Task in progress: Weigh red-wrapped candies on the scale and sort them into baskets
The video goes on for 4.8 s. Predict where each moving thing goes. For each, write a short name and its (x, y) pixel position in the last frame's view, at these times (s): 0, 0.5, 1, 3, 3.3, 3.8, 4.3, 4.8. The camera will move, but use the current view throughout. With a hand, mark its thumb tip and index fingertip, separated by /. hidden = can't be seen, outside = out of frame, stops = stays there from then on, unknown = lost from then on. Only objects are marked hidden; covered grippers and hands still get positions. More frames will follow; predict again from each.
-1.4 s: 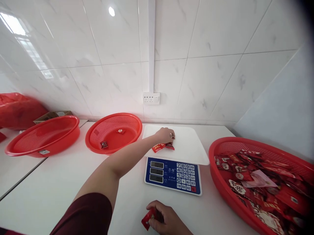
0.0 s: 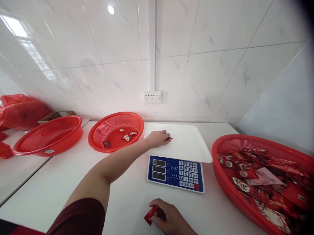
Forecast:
small red candy with white logo: (151, 215) (150, 213) (171, 163) (161, 140) stops
bunch of red candies with black characters: hidden hidden hidden hidden hidden hidden (259, 153) (182, 139)
left hand: (170, 140)/(167, 139) (138, 137)/(139, 131) (118, 134)/(121, 126) (137, 133)/(139, 129) (138, 133)/(139, 130) (138, 133)/(139, 130) stops
right hand: (152, 220)/(148, 208) (153, 219)/(148, 208) (172, 168)/(169, 162) unknown

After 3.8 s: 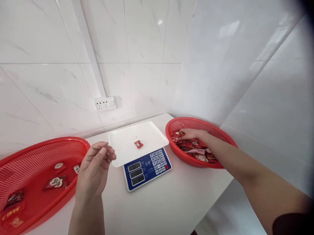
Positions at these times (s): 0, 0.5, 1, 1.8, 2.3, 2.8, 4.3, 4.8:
bunch of red candies with black characters: hidden (187, 127) (149, 136) (144, 141) stops
red candy with gold label: hidden hidden hidden hidden hidden (168, 124) (137, 148) (137, 148)
left hand: (106, 149)/(106, 145) (107, 147)/(109, 144) (106, 149)/(108, 146) (108, 148)/(109, 145) (110, 148)/(110, 145) (109, 148)/(110, 146) (112, 148)/(113, 145) (113, 147)/(113, 144)

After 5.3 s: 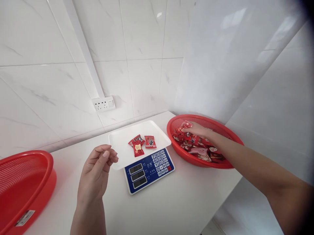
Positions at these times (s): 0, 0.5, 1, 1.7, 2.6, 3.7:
red candy with white dots: (186, 125) (198, 118) (174, 139) (150, 136) (144, 148) (140, 150)
handful of small red candies: hidden (187, 124) (158, 152) (115, 146) (102, 148) (103, 155)
left hand: (108, 152)/(109, 148) (110, 152)/(111, 148) (155, 164)/(146, 143) (115, 147)/(112, 144) (99, 147)/(97, 143) (102, 147)/(107, 143)
right hand: (181, 130)/(181, 128) (187, 124)/(187, 121) (160, 150)/(157, 143) (141, 140)/(143, 136) (145, 147)/(144, 138) unknown

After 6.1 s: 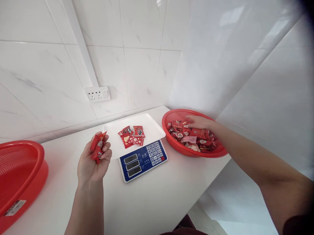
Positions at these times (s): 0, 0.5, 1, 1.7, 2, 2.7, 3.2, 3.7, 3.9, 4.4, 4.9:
red candy with white dots: (136, 140) (136, 140) (136, 140) (136, 140) (136, 140) (136, 140) (134, 141) (137, 133) (134, 127) (146, 115) (142, 124)
handful of small red candies: (99, 146) (100, 145) (94, 148) (84, 147) (78, 147) (80, 147) (78, 149) (80, 148) (87, 147) (114, 145) (121, 149)
large red snack packet: hidden hidden (155, 130) (138, 138) stops
left hand: (98, 139)/(100, 134) (97, 139)/(100, 134) (92, 138)/(95, 135) (77, 138)/(85, 131) (71, 139)/(81, 133) (75, 139)/(83, 140) (74, 140)/(81, 138) (76, 138)/(83, 138) (83, 137)/(91, 137) (118, 137)/(117, 139) (117, 137)/(122, 136)

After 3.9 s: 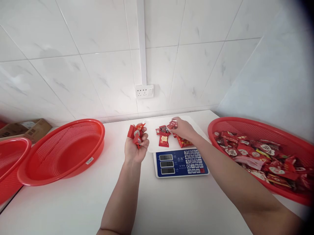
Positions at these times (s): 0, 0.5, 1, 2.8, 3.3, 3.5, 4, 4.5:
red candy with white dots: (173, 126) (193, 116) (186, 125) hidden hidden hidden hidden hidden
handful of small red candies: (137, 133) (158, 138) (163, 144) (153, 135) (152, 134) (165, 145) (181, 159) (199, 174)
left hand: (135, 124)/(141, 126) (164, 132)/(160, 133) (163, 131)/(165, 132) (157, 130)/(151, 126) (154, 130)/(150, 126) (168, 145)/(165, 138) (205, 206)/(225, 188) (207, 192)/(202, 157)
right hand: (171, 129)/(172, 120) (181, 119)/(184, 110) (177, 132)/(176, 125) (245, 140)/(261, 128) (227, 150)/(223, 144) (208, 161)/(203, 152) (199, 191)/(192, 204) (192, 175)/(190, 179)

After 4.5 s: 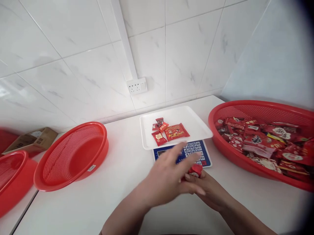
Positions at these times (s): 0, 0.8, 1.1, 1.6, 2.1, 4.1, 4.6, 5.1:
handful of small red candies: (194, 171) (195, 169) (194, 170) (193, 172) (190, 174) (171, 133) stops
large red snack packet: (176, 132) (176, 132) (177, 129) (157, 116) hidden hidden (115, 146) (115, 146)
bunch of red and white patterned candies: hidden hidden hidden hidden hidden (292, 141) (298, 114) (178, 123)
left hand: (200, 191)/(196, 154) (174, 148)/(169, 124) (176, 136)/(170, 124) (157, 125)/(149, 117) (134, 130)/(130, 123) (138, 138)/(137, 131) (144, 141)/(143, 133) (137, 141)/(137, 133)
right hand: (187, 172)/(185, 176) (192, 170)/(190, 175) (190, 173)/(188, 178) (189, 173)/(187, 178) (186, 177)/(184, 182) (279, 147)/(279, 141) (279, 118)/(278, 116) (177, 133)/(174, 129)

